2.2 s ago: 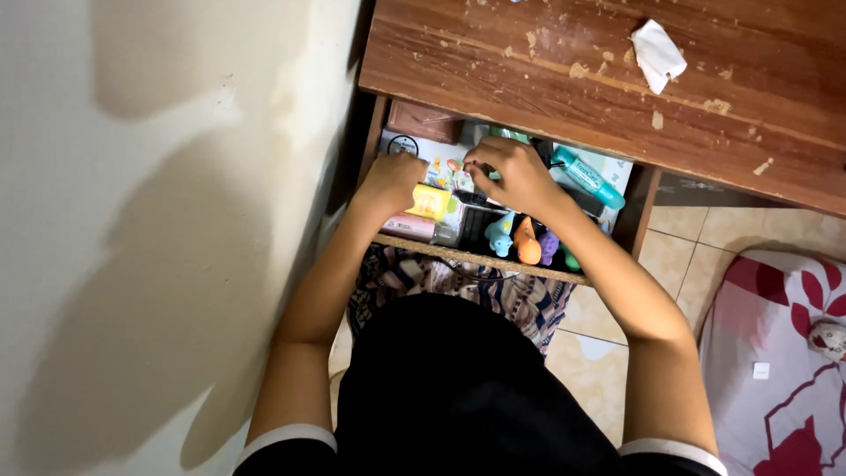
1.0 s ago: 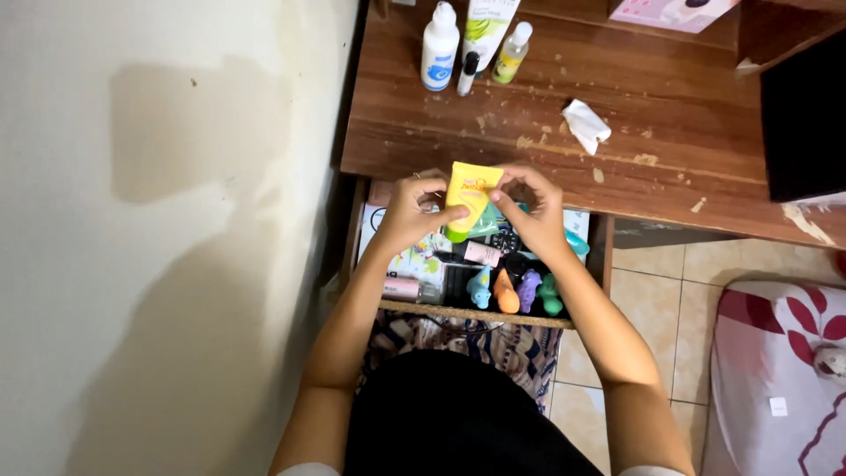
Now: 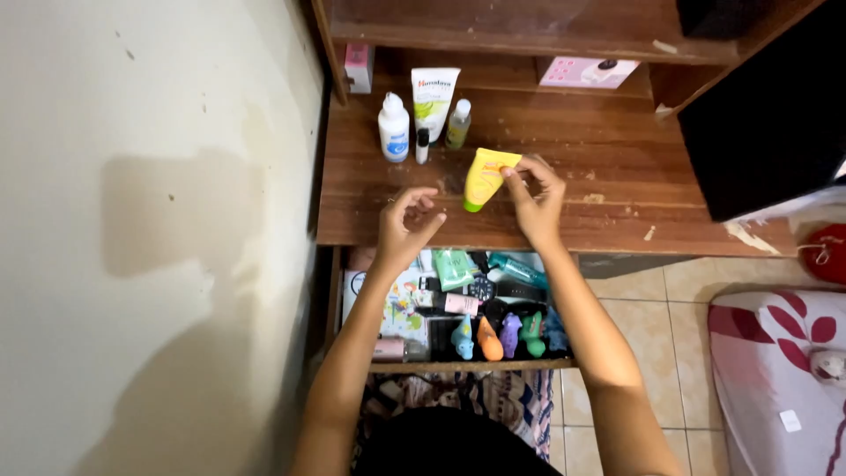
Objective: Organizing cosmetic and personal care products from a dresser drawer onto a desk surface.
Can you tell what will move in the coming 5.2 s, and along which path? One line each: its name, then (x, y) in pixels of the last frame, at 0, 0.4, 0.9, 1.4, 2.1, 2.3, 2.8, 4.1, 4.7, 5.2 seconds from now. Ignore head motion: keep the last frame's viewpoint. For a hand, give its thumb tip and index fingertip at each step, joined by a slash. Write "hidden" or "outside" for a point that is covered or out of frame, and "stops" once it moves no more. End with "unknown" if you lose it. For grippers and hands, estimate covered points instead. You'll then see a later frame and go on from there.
yellow tube with green cap: (486, 177) (467, 146) (454, 139) (451, 137) (445, 131) stops
clear bottle with pink label: (397, 349) (397, 349) (397, 349) (397, 349) (397, 349) (397, 349) (397, 349) (398, 247) (418, 229) (429, 220)
left hand: (444, 217)/(436, 193) (445, 189)/(438, 171) (441, 184)/(434, 169) (440, 181)/(433, 167) (435, 174)/(428, 164) (427, 175)/(421, 174) (399, 302)/(397, 290) (389, 258)/(385, 228) (421, 243)/(403, 215) (423, 232)/(416, 199)
right hand: (506, 169)/(508, 165) (484, 134)/(484, 128) (469, 126)/(470, 120) (467, 126)/(470, 119) (494, 128)/(501, 124) (489, 148)/(497, 143) (432, 229)/(430, 225) (448, 235)/(440, 227) (420, 267)/(433, 234) (440, 254)/(429, 226)

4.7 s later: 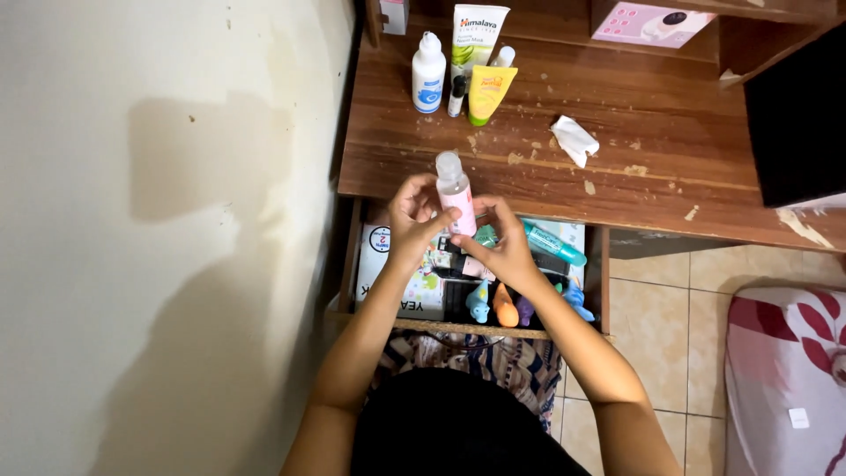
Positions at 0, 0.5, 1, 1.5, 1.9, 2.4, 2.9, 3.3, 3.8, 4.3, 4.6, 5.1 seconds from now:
clear bottle with pink label: (456, 197) (470, 188) (513, 168) (560, 81) (553, 67) (554, 62) (550, 65) (541, 71) stops
left hand: (458, 212)/(441, 180) (461, 201)/(457, 163) (504, 190)/(503, 151) (518, 154)/(517, 111) (515, 150)/(516, 110) (515, 145)/(516, 107) (516, 146)/(516, 108) (516, 141)/(517, 105) (497, 171)/(495, 143) (457, 291)/(460, 276) (455, 284)/(458, 268) (445, 273)/(451, 258)
right hand: (453, 239)/(471, 204) (476, 226)/(468, 195) (493, 199)/(498, 167) (539, 107)/(556, 81) (536, 92)/(555, 65) (537, 88)/(552, 61) (532, 93)/(564, 55) (549, 98)/(579, 70) (552, 118)/(570, 101) (487, 262)/(477, 254) (480, 277)/(474, 263) (479, 277)/(478, 266)

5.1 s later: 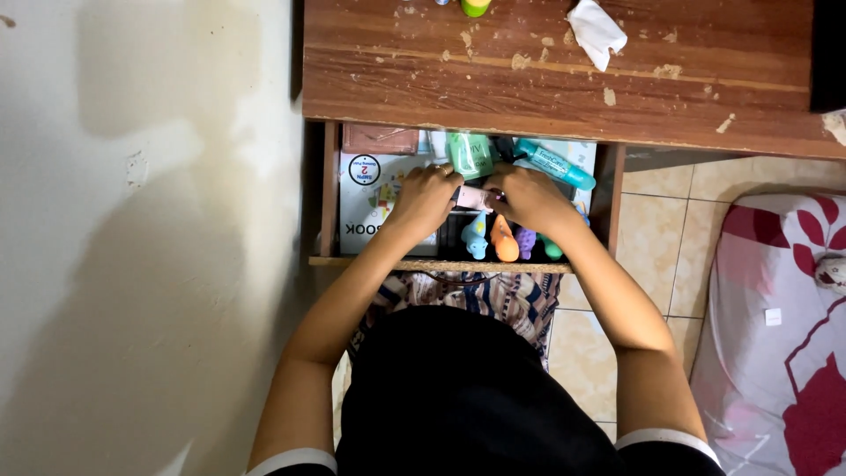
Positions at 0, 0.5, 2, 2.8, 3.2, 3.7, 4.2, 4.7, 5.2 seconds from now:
small pale pink tube with black cap: (472, 198) (475, 197) (534, 102) outside outside outside outside outside outside
left hand: (451, 202)/(456, 185) (452, 207)/(460, 187) (515, 139)/(500, 109) (515, 71)/(516, 33) (514, 69)/(515, 33) (515, 69)/(514, 35) (516, 69)/(515, 36) (498, 67)/(522, 27) (488, 73)/(530, 19)
right hand: (489, 204)/(488, 192) (491, 202)/(491, 188) (539, 117)/(556, 71) (541, 6)/outside (532, 8)/outside (532, 8)/outside (536, 14)/outside outside (592, 69)/(591, 64)

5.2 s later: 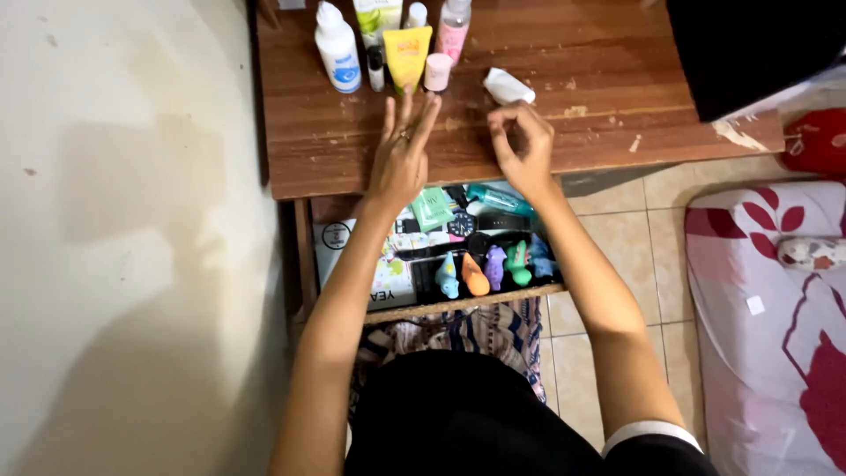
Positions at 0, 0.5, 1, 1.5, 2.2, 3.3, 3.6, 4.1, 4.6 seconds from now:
teal FreshCare tube: (500, 200) (493, 204) (491, 207) (496, 210) (486, 199) (402, 155) (369, 118) (348, 107) (343, 104)
left hand: (414, 140)/(434, 94) (465, 194)/(472, 165) (463, 211)/(471, 185) (463, 215)/(470, 186) (451, 213)/(444, 196) (384, 178)/(372, 150) (351, 137)/(343, 108) (339, 123)/(324, 96) (335, 122)/(323, 95)
right hand: (499, 122)/(497, 119) (515, 221)/(509, 200) (521, 219)/(509, 197) (527, 224)/(522, 211) (518, 214)/(515, 180) (445, 144)/(444, 147) (412, 122)/(416, 95) (396, 114)/(398, 93) (392, 115)/(394, 94)

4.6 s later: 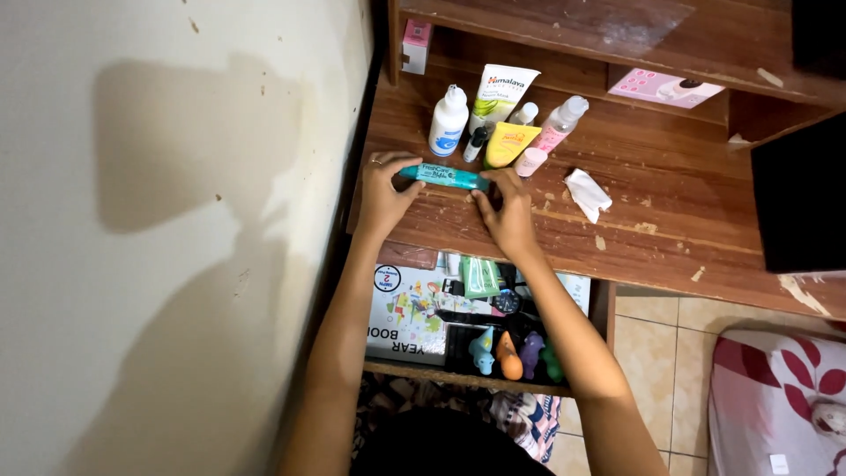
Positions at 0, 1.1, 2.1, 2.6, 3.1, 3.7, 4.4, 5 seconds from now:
dark pump bottle with white label: hidden hidden (495, 283) (495, 283) (495, 283) (495, 283) (504, 307) (508, 298)
left hand: (422, 183)/(421, 160) (412, 185)/(380, 159) (465, 343)/(455, 335) (468, 355)/(456, 344) (463, 314)/(467, 297) (467, 311)/(476, 288) (501, 318)/(511, 293) (504, 293)/(505, 270)
right hand: (476, 192)/(484, 176) (484, 201)/(489, 196) (487, 331)/(478, 319) (477, 337)/(469, 329) (498, 312)/(493, 299) (518, 304)/(512, 296) (528, 313)/(524, 303) (533, 299)/(530, 276)

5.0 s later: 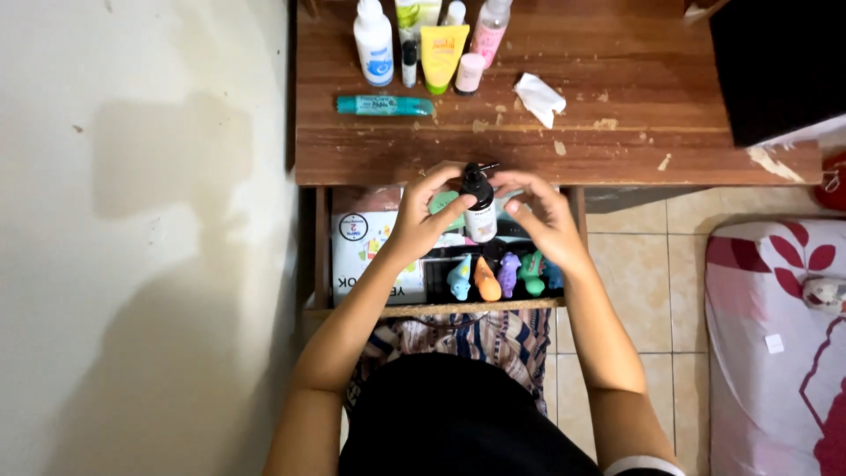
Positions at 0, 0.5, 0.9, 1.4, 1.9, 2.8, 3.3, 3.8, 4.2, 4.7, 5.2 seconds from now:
dark pump bottle with white label: (478, 206) (474, 195) (483, 174) (522, 83) (522, 58) (523, 58) (514, 51) stops
left hand: (473, 201)/(472, 178) (471, 183)/(468, 155) (484, 196)/(474, 144) (487, 148)/(481, 109) (487, 143)/(486, 110) (488, 137)/(477, 101) (487, 135)/(475, 101) (461, 135)/(463, 116) (410, 178)/(414, 165) (389, 186)/(392, 169) (381, 186)/(385, 169)
right hand: (505, 204)/(499, 180) (475, 229)/(477, 190) (481, 212)/(483, 178) (509, 108)/(529, 79) (514, 79)/(537, 46) (515, 80)/(541, 41) (534, 91)/(570, 41) (515, 85)/(530, 68) (474, 140)/(476, 139) (424, 211)/(406, 201) (427, 203)/(403, 186)

